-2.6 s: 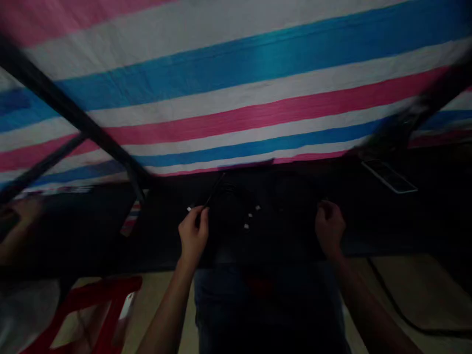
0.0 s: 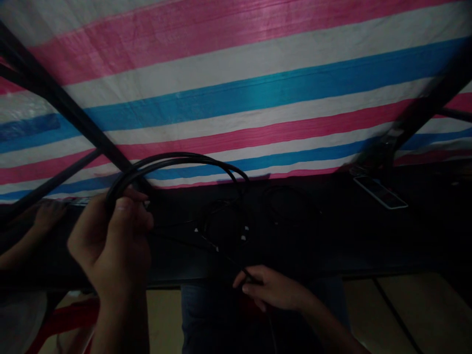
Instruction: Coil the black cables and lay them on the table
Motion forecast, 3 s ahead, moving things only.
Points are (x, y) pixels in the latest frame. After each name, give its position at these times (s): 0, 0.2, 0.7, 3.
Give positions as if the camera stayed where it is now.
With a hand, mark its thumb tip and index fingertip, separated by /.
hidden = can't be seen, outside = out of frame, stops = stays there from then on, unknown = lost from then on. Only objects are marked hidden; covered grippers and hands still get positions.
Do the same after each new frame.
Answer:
black cable with silver plugs: (181, 165) (179, 171) (233, 218) (247, 237)
right hand: (240, 288)/(232, 288) (264, 289)/(252, 273) (295, 242)/(291, 247) (312, 204)/(330, 217)

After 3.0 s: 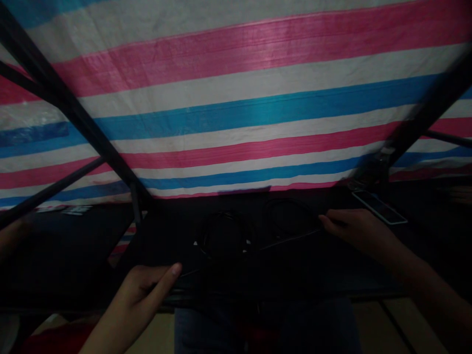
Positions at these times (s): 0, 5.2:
black cable with silver plugs: (251, 252) (274, 336)
right hand: (317, 217)/(335, 231) (296, 321)/(306, 350)

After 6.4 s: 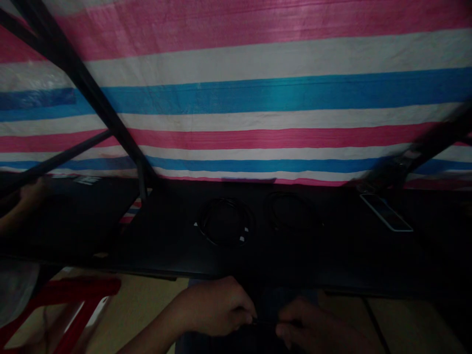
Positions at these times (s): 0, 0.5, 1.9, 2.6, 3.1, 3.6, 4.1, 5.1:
black cable with silver plugs: (265, 325) (265, 323) (251, 305) (254, 312) (265, 319) (254, 316) (255, 323) (256, 330)
left hand: (240, 321)/(254, 341) (238, 319)/(249, 344) (229, 310)/(221, 332) (235, 314)/(228, 329) (231, 316)/(227, 339) (243, 315)/(245, 330) (234, 327)/(246, 340) (232, 326)/(247, 345)
right hand: (281, 331)/(286, 345) (282, 318)/(287, 341) (270, 301)/(285, 319) (265, 308)/(275, 323) (297, 317)/(311, 335) (260, 318)/(254, 324) (268, 326)/(271, 330) (269, 331)/(270, 336)

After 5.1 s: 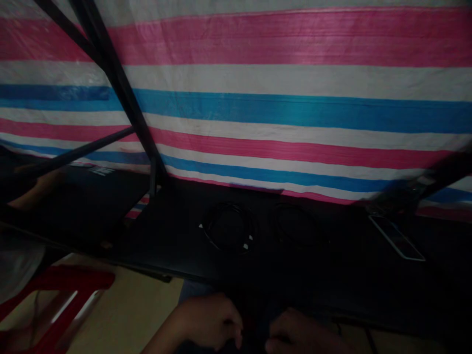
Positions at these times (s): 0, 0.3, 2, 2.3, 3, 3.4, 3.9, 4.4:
black cable with silver plugs: (254, 341) (259, 348) (275, 275) (266, 269) (244, 256) (236, 225) (247, 279) (257, 256)
left hand: (231, 333)/outside (239, 342)/outside (192, 264)/(174, 279) unknown

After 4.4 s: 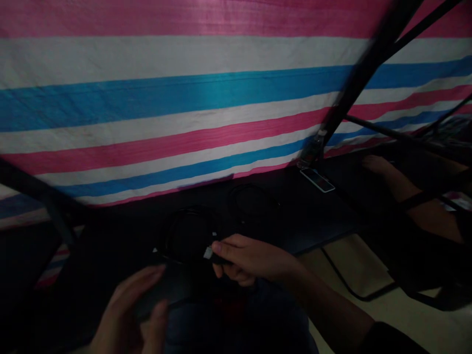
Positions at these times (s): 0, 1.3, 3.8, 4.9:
black cable with silver plugs: (203, 270) (210, 236) (225, 286) (254, 190)
right hand: (209, 240)/(220, 272) (229, 241)/(230, 246) (253, 312)/(252, 320) (269, 184)/(270, 186)

